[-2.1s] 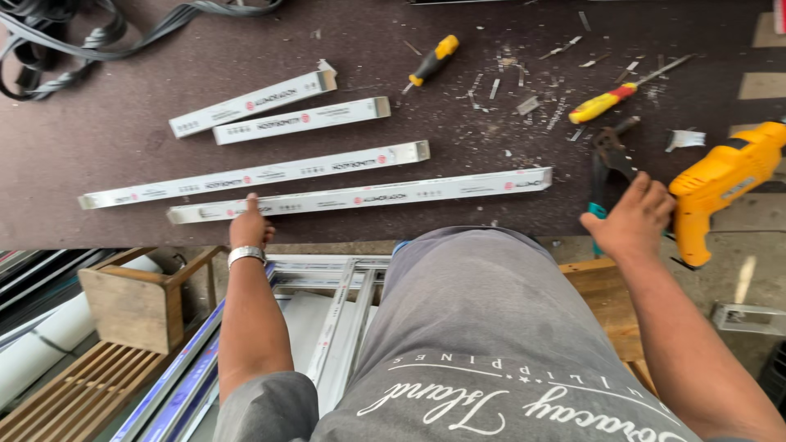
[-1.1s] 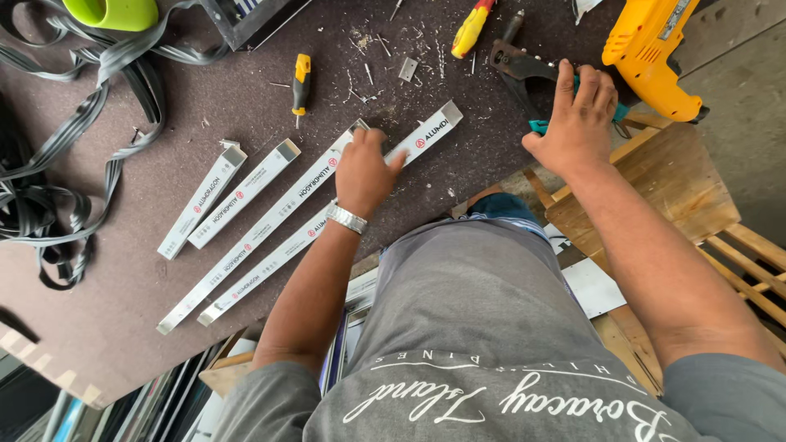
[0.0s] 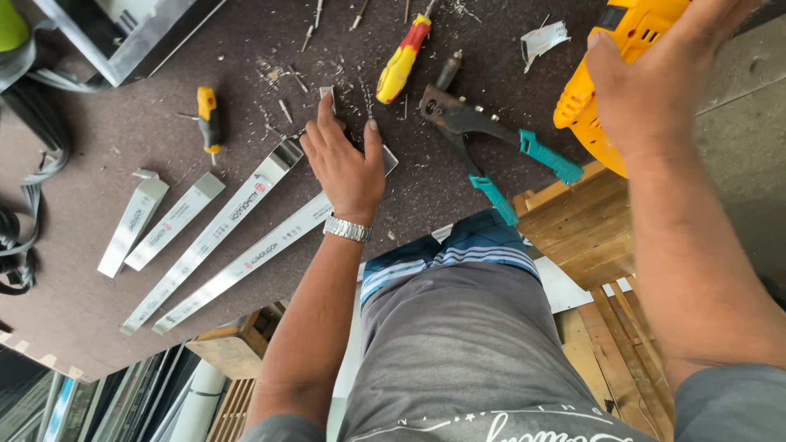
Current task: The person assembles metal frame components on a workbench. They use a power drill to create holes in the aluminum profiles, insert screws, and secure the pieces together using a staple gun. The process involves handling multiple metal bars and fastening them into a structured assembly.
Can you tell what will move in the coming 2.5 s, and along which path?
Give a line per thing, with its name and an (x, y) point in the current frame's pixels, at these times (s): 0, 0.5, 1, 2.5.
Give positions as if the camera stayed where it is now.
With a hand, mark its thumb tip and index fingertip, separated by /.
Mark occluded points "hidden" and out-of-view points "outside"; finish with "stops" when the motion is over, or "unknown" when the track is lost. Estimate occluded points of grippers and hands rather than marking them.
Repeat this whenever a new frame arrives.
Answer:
yellow power drill: (620, 61) (632, 41) (629, 48) (620, 75)
small metal corner bracket: (327, 97) (326, 99) (342, 101) hidden
left hand: (370, 126)/(323, 95) (368, 129)/(325, 86) (364, 125)/(336, 101) (518, 19)/(519, 9)
right hand: (613, 61)/outside (600, 67)/outside (599, 85)/(666, 17) (584, 86)/(667, 33)

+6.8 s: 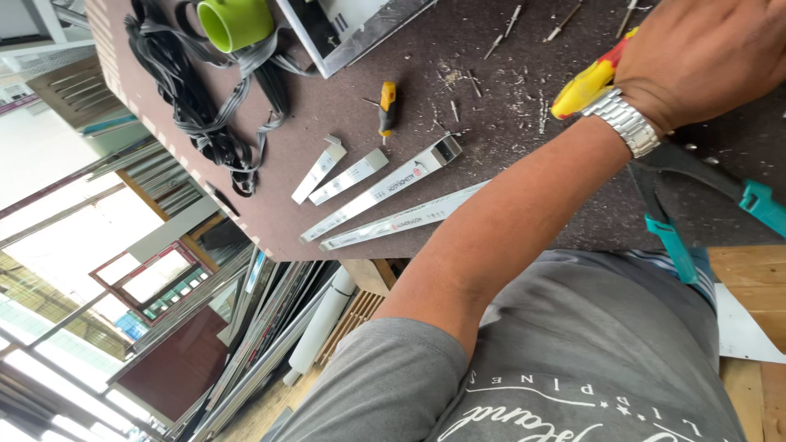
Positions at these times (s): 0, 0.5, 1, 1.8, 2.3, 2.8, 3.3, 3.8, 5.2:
small metal corner bracket: hidden hidden (532, 152) (540, 178) (537, 173) (540, 166) stops
left hand: outside/(776, 27) outside/(769, 24) (534, 142)/(534, 127) (520, 205)/(537, 186) (522, 195)/(541, 174) (520, 197)/(547, 171) (526, 195)/(549, 171) stops

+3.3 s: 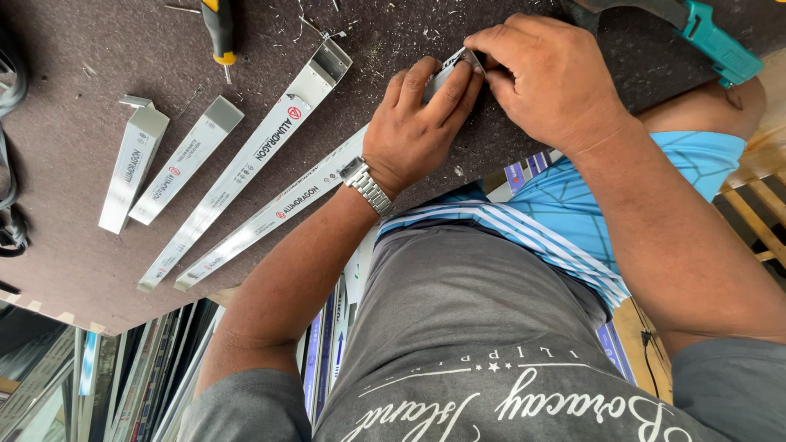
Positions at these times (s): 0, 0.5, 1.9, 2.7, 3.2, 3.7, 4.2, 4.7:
left hand: (456, 109)/(478, 67) (457, 106)/(478, 66) (455, 106)/(480, 68) (454, 108)/(479, 70) (453, 104)/(476, 74) (461, 99)/(483, 63) (459, 101)/(485, 53) (467, 98)/(482, 64)
right hand: (491, 70)/(478, 47) (489, 69)/(477, 46) (485, 66)/(476, 40) (488, 81)/(474, 40) (729, 37)/outside (756, 16)/outside (497, 70)/(482, 26) (493, 72)/(474, 33)

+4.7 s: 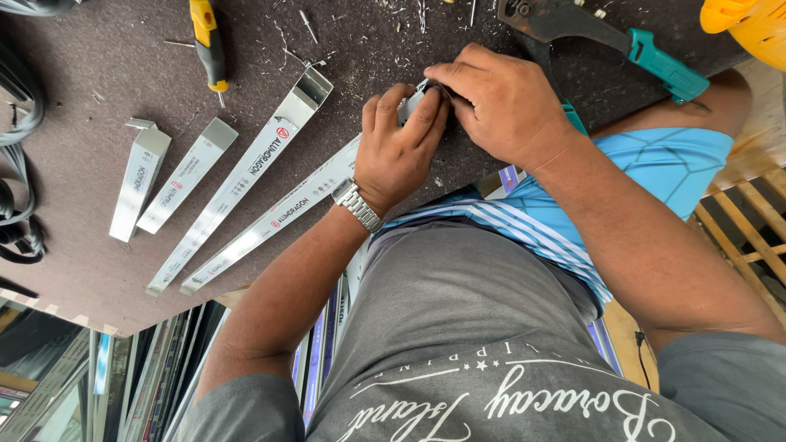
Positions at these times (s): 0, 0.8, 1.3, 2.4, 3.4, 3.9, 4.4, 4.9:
yellow power drill: (749, 25) (749, 25) (749, 25) (753, 5) (513, 242) (464, 224) (456, 219) (453, 212)
long aluminum profile: (309, 194) (305, 195) (305, 199) (306, 200) (308, 209) (299, 213) stops
small metal corner bracket: (432, 87) (435, 90) (437, 91) (437, 94) (446, 100) stops
left hand: (431, 125)/(442, 96) (435, 126)/(445, 99) (436, 125)/(446, 103) (434, 126)/(445, 102) (442, 129)/(450, 111) (445, 134)/(456, 111) stops
right hand: (450, 103)/(429, 70) (447, 101)/(438, 76) (450, 102)/(440, 77) (705, 54)/outside (548, 293)/(562, 166) (534, 269)/(537, 145) (523, 266)/(534, 143) (509, 260)/(532, 133)

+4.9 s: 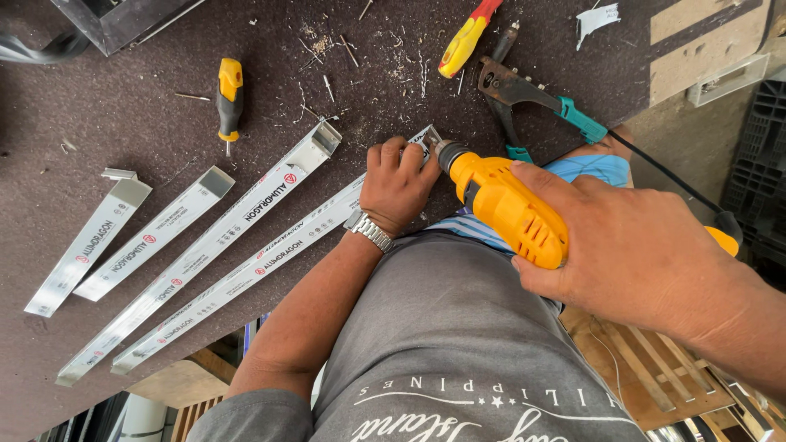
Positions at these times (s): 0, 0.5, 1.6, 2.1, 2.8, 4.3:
yellow power drill: (513, 209) (510, 204) (505, 190) (517, 187) (685, 73) (681, 46)
long aluminum profile: (280, 250) (283, 247) (282, 247) (273, 256) (283, 249) (290, 318)
small metal corner bracket: (429, 138) (429, 137) (431, 133) (430, 133) (432, 126) (464, 215)
left hand: (429, 166)/(441, 145) (428, 166)/(440, 145) (430, 164)/(439, 149) (430, 158)/(439, 140) (420, 162)/(435, 131) (448, 246)/(467, 214)
right hand: (520, 267)/(527, 160) (524, 266)/(525, 158) (522, 248)/(520, 146) (525, 240)/(528, 134) (640, 133)/(742, 52) (483, 240)/(462, 197)

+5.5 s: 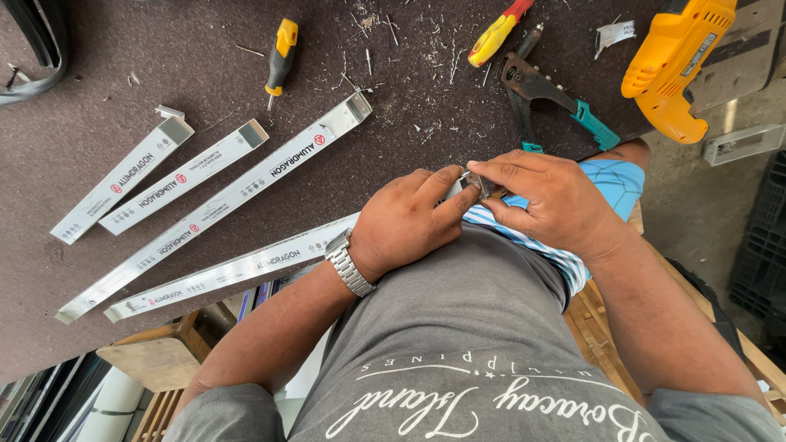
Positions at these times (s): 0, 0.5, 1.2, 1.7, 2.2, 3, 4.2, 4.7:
yellow power drill: (675, 64) (675, 64) (675, 64) (675, 64) (675, 64) (675, 64) (593, 282) (576, 287)
long aluminum profile: (295, 250) (306, 251) (360, 256) (372, 278) (371, 280) (367, 251) (379, 232) (375, 237)
small metal corner bracket: (475, 183) (467, 161) hidden hidden hidden hidden hidden hidden
small metal rivet: hidden hidden (472, 113) (472, 160) (465, 159) (508, 121) stops
left hand: (457, 220)/(476, 186) (455, 199)/(469, 171) (392, 133)/(416, 126) (413, 158)/(439, 149) (418, 159)/(442, 149) (405, 133)/(422, 125) (434, 114)/(450, 103) (431, 117)/(447, 110)
right hand: (485, 205)/(471, 163) (504, 105)/(503, 59) (494, 123)/(500, 118) (481, 167)/(494, 165) (471, 167)/(480, 167) (575, 124)/(613, 83) (585, 343)/(626, 256) (579, 354)/(604, 263)

